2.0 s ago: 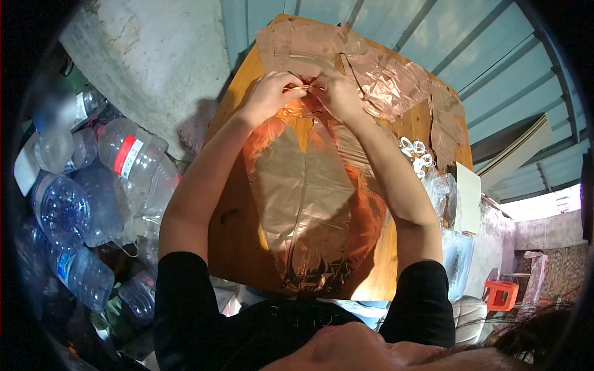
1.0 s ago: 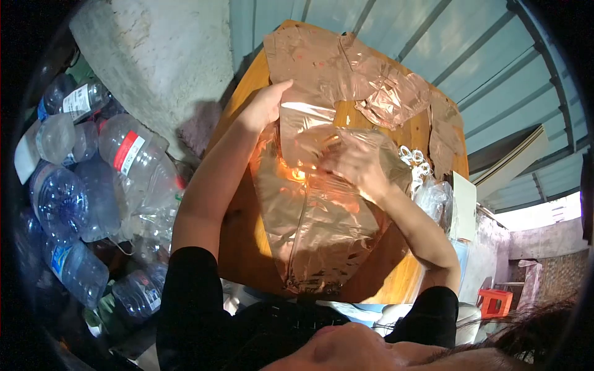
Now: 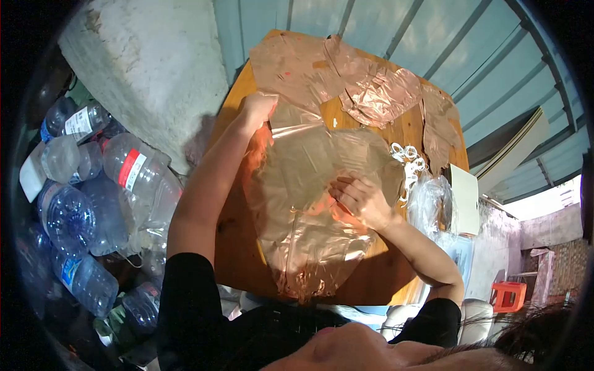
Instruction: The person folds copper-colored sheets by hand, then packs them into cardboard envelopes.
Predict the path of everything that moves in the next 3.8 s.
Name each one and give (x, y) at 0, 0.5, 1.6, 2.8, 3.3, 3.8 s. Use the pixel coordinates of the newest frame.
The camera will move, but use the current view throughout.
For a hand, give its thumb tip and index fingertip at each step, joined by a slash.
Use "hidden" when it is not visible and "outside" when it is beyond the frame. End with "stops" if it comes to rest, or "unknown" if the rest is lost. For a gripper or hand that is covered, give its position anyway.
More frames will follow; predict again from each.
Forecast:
large copper-colored foil balloon sheet: (314, 193) (336, 203) (324, 214) (314, 219) (316, 222) (312, 216)
left hand: (274, 99)/(272, 105) (359, 62)/(357, 71) (305, 145)/(298, 144) (286, 286)/(280, 291) (253, 228)/(236, 210) (264, 205)/(247, 179)
right hand: (343, 202)/(334, 189) (382, 269)/(381, 259) (336, 288)/(331, 280) (338, 299)/(329, 288) (315, 306)/(313, 280) (294, 264)/(290, 241)

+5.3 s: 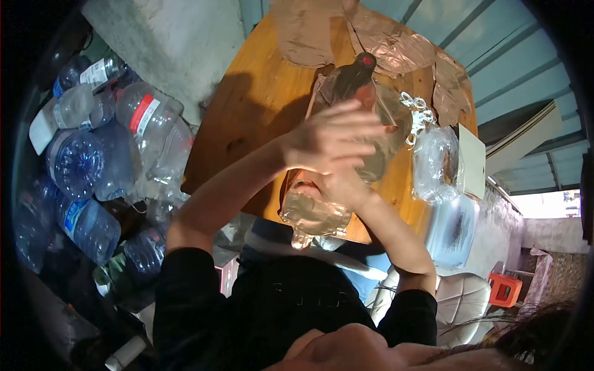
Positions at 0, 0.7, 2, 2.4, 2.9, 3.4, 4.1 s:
large copper-colored foil balloon sheet: (343, 139) (345, 150) (341, 148) (341, 146) (340, 147) (341, 147) (340, 157)
left hand: (358, 167)/(365, 158) (314, 154)/(324, 129) (320, 168)/(331, 139) (318, 171)/(329, 145) (331, 147)/(342, 122) (339, 145)/(352, 120) (338, 146)/(351, 120)
right hand: (302, 193)/(306, 174) (318, 200)/(319, 176) (299, 246)/(293, 216) (290, 244)/(283, 213) (288, 238)/(284, 211) (287, 238)/(285, 211) (387, 148)/(390, 130)

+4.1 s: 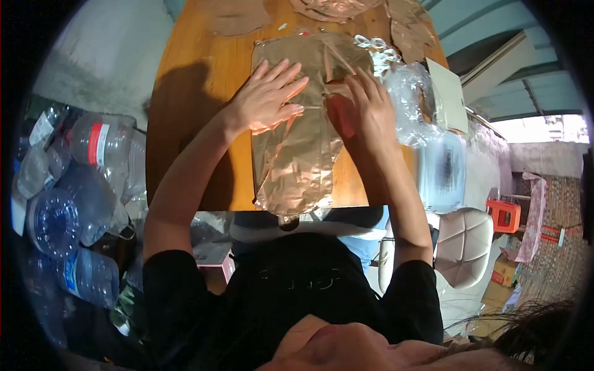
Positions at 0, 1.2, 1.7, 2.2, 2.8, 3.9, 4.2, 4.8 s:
large copper-colored foil balloon sheet: (302, 121) (305, 119) (302, 118) (293, 118) (293, 119) (294, 123) (292, 128) (289, 129)
right hand: (352, 98)/(350, 78) (360, 83)/(373, 79) (355, 73)/(354, 73) (317, 70)/(317, 62) (305, 106)/(315, 76) (317, 109)/(321, 79) (340, 153)/(344, 137) (312, 201)/(312, 214)

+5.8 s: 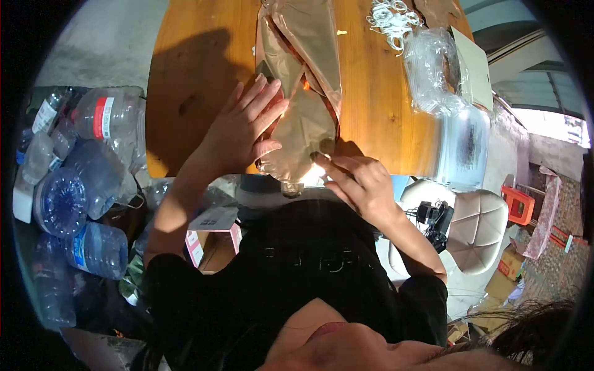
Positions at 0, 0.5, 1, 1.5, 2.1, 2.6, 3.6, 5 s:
large copper-colored foil balloon sheet: (300, 88) (299, 80) (297, 75) (297, 72) (298, 70) (298, 69) (296, 74) (309, 16)
left hand: (277, 141)/(284, 100) (279, 106)/(287, 74) (281, 109)/(289, 76) (283, 106)/(290, 74) (301, 55)/(306, 29) (305, 66)/(308, 37) (303, 54)/(305, 26) (310, 13)/outside
right hand: (333, 184)/(328, 168) (340, 119)/(351, 85) (315, 109)/(324, 59) (310, 97)/(303, 68) (326, 77)/(325, 47) (331, 42)/(323, 29) (344, 74)/(319, 55) (328, 34)/(316, 46)

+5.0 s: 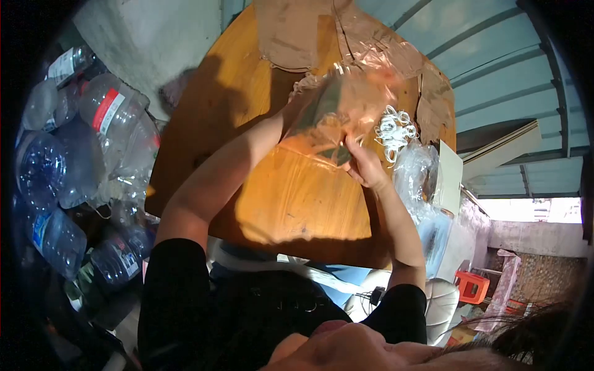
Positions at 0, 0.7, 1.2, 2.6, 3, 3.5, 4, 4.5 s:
large copper-colored foil balloon sheet: (332, 116) (317, 131) (302, 147) (322, 177) (320, 175) (318, 172) (314, 171) (310, 174)
left hand: (335, 114)/(340, 97) (284, 154)/(275, 162) (273, 166)/(269, 174) (308, 240)/(320, 204) (311, 246)/(328, 211) (325, 249)/(339, 215) (324, 247)/(339, 214) (313, 227)/(319, 201)
right hand: (344, 140)/(329, 146) (355, 150)/(346, 147) (332, 180)/(338, 163) (347, 202)/(345, 209) (346, 196)/(345, 202) (342, 195)/(343, 197) (346, 165)/(346, 169) (323, 213)/(333, 178)

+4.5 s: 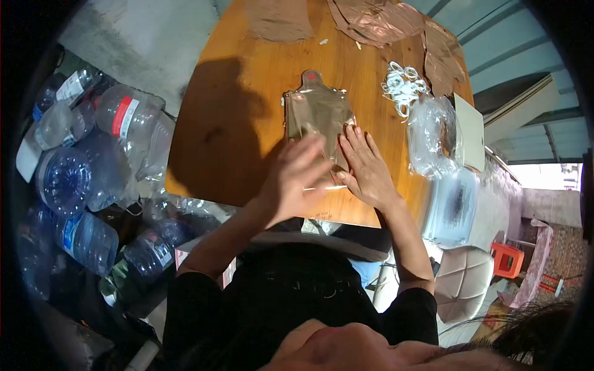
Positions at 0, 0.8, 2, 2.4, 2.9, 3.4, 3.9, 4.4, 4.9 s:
large copper-colored foil balloon sheet: (318, 134) (318, 136) (315, 137) (316, 138) (313, 138) (313, 137) (312, 137) (318, 142) (310, 145)
left hand: (326, 185)/(328, 158) (304, 131)/(292, 135) (294, 180)/(270, 147) (293, 191)/(272, 147) (288, 198)/(277, 165) (294, 197)/(286, 191) (291, 199)/(289, 195) (296, 203)/(293, 200) (298, 212)/(289, 194)
right hand: (337, 172)/(343, 136) (335, 175)/(340, 136) (333, 177)/(339, 138) (338, 174)/(343, 136) (309, 185)/(307, 135) (303, 168)/(286, 165) (297, 170)/(298, 165) (301, 174)/(302, 171) (328, 168)/(310, 144)

